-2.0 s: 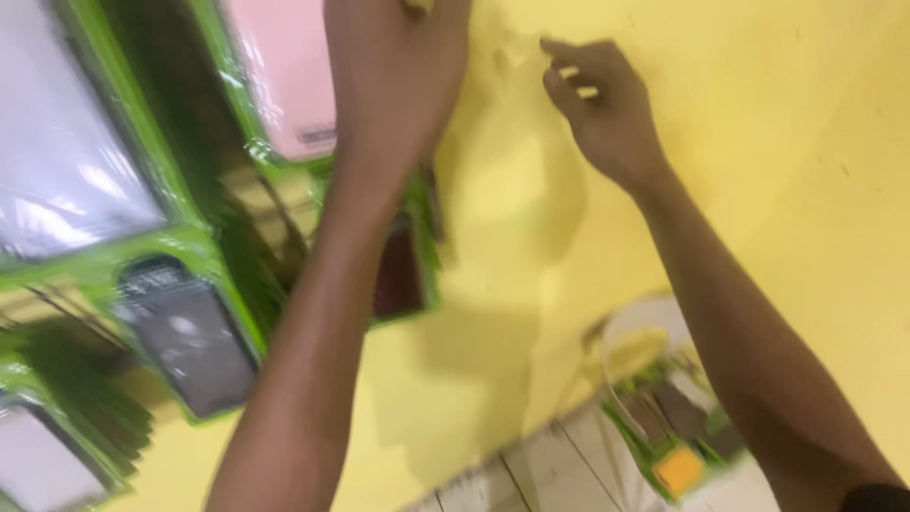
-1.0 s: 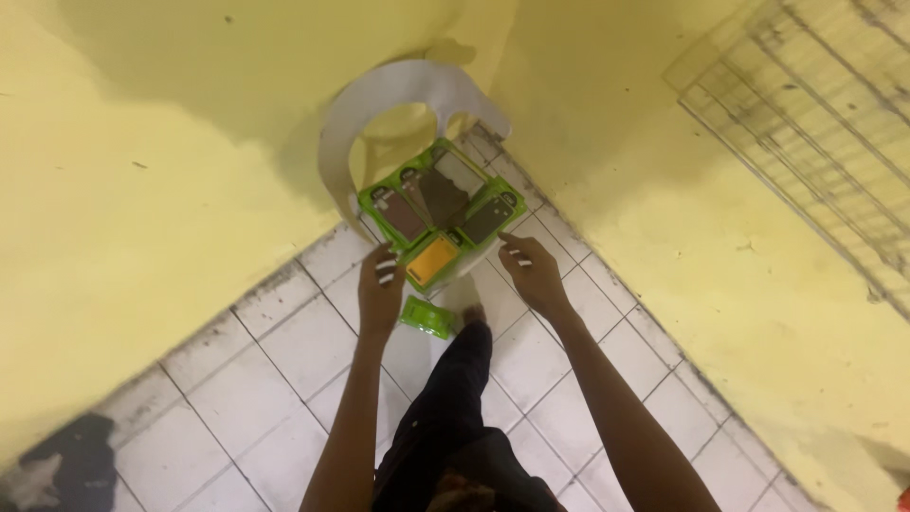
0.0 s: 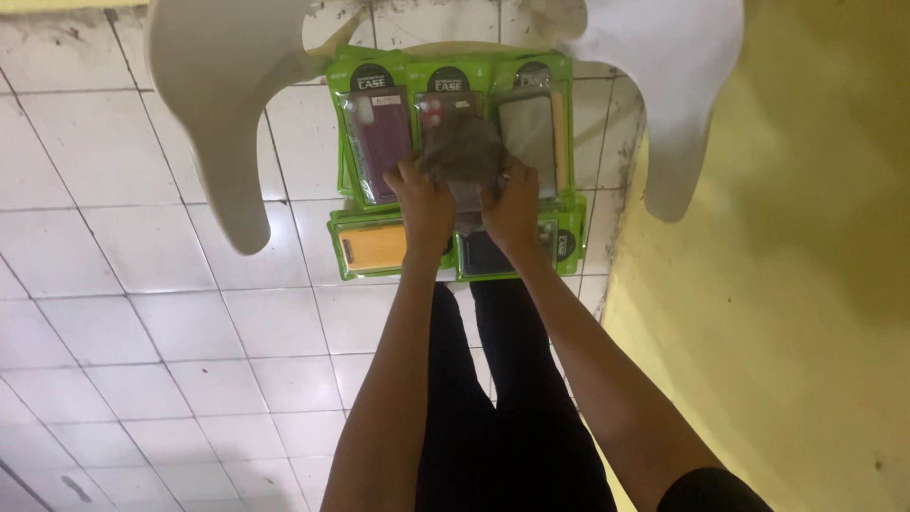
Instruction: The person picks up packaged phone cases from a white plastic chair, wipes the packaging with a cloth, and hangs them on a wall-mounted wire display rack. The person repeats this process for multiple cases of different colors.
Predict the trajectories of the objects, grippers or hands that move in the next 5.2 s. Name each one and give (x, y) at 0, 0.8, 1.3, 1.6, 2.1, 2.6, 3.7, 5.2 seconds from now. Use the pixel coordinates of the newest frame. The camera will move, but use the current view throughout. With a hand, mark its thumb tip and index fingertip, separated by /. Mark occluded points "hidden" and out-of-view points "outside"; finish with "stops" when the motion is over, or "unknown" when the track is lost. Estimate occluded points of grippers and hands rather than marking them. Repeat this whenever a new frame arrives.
gray-brown wiping cloth: (464, 164) (468, 280) outside outside hidden outside hidden (445, 324)
packaged smoky case with red trim: (449, 114) (458, 289) (269, 356) (252, 482) outside (167, 461) outside (361, 418)
left hand: (436, 181)/(413, 153) (435, 302)/(454, 254) outside outside outside outside outside (215, 500)/(254, 449)
right hand: (483, 188)/(504, 156) (457, 299)/(532, 219) outside outside unknown

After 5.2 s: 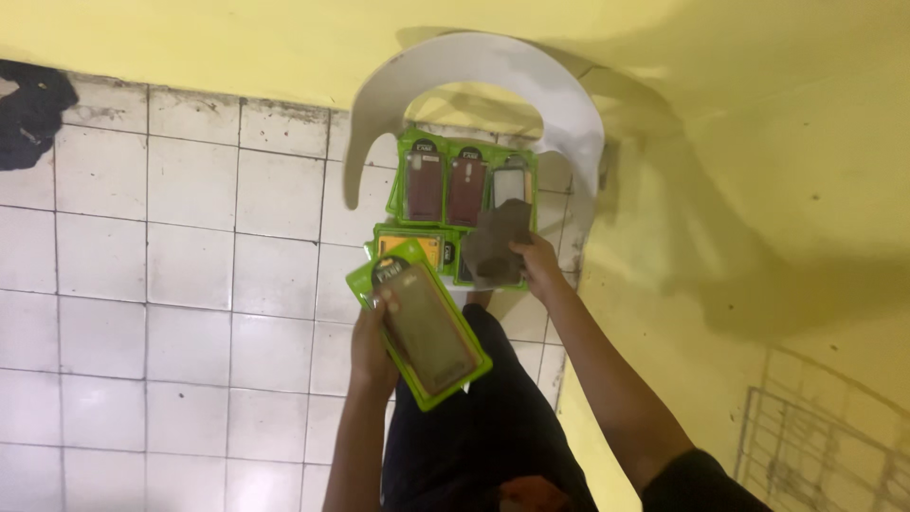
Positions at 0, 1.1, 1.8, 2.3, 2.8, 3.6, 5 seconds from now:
gray-brown wiping cloth: (496, 239) (492, 181) stops
packaged smoky case with red trim: (422, 324) (315, 415) outside outside hidden hidden hidden
left hand: (380, 299)/(391, 286) (290, 417)/(276, 385) outside outside unknown
right hand: (510, 243)/(512, 231) (333, 348)/(334, 343) outside outside outside unknown

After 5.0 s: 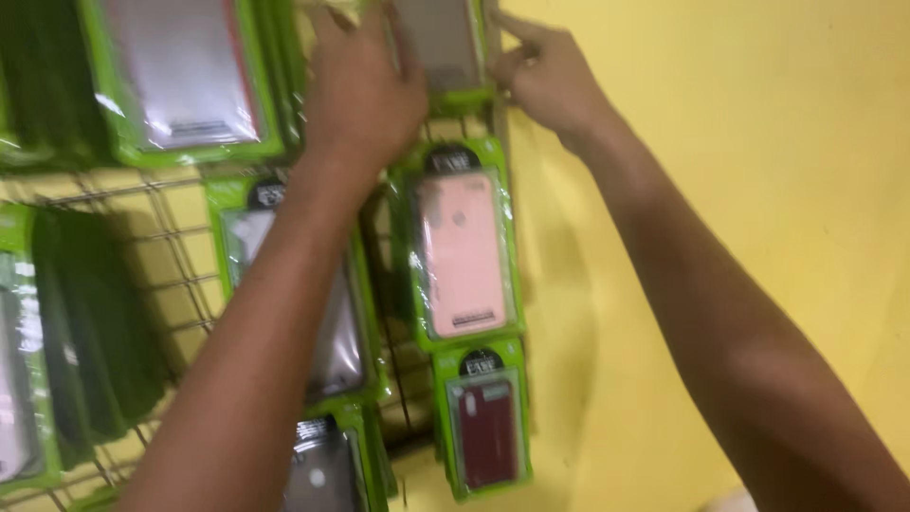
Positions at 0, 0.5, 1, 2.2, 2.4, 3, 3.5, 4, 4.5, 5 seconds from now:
left hand: (414, 57)/(389, 21) (557, 387)/(543, 360) outside outside outside outside outside outside outside outside
right hand: (491, 65)/(493, 17) (647, 434)/(632, 401) outside outside outside outside outside outside outside outside

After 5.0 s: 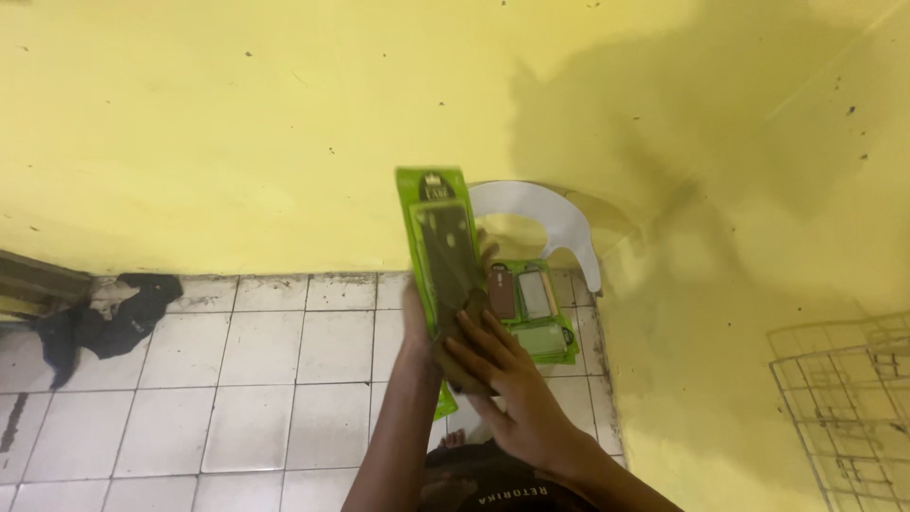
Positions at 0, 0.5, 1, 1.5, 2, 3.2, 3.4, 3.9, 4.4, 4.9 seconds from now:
gray-brown wiping cloth: (464, 356) (599, 266) (471, 271) (472, 342) (527, 349) (476, 370) (506, 367) (530, 323) (517, 294) (517, 287)
packaged black phone case: (446, 267) (474, 312) (474, 306) (468, 290) (466, 286) (468, 317) (451, 316) (530, 322) (512, 334) (415, 377)
left hand: (407, 253)/(452, 224) (450, 298)/(456, 267) (436, 285)/(461, 256) (422, 262)/(469, 251) (429, 294)/(455, 274) (427, 310)/(463, 293) (410, 320)/(435, 300) (502, 321)/(507, 324) (482, 335)/(486, 337) (387, 371)/(398, 366)
right hand: (464, 389)/(447, 340) (602, 284)/(597, 247) (440, 318)/(431, 259) (476, 368)/(435, 339) (532, 310)/(523, 294) (464, 417)/(445, 364) (530, 390)/(500, 354) (538, 322)/(535, 319) (529, 313)/(536, 293) (430, 334)/(428, 334)

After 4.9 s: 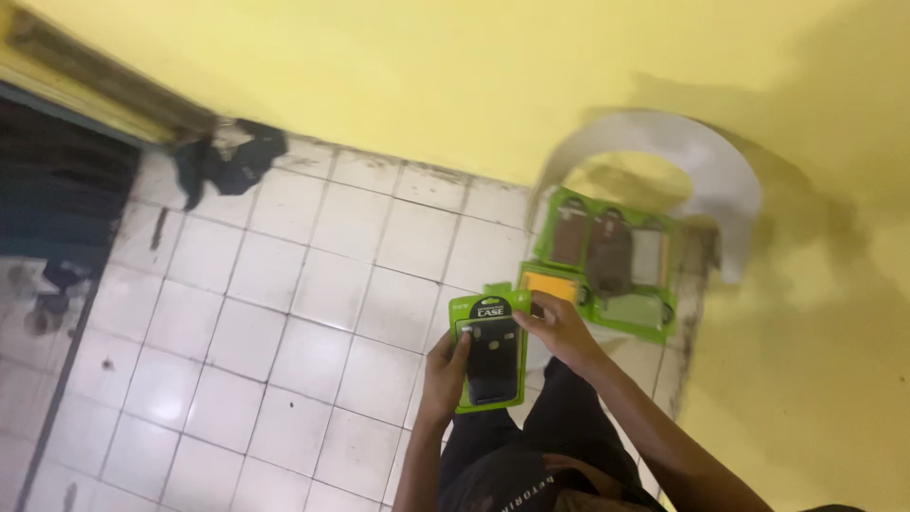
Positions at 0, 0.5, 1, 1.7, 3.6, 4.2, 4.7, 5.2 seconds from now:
packaged black phone case: (491, 354) (250, 427) (98, 342) (28, 68) hidden hidden hidden hidden
left hand: (465, 333)/(475, 329) (216, 423)/(225, 401) (57, 328)/(71, 313) outside unknown
right hand: (514, 313)/(511, 309) (259, 390)/(260, 381) (97, 302)/(88, 293) (59, 17)/(61, 12) unknown

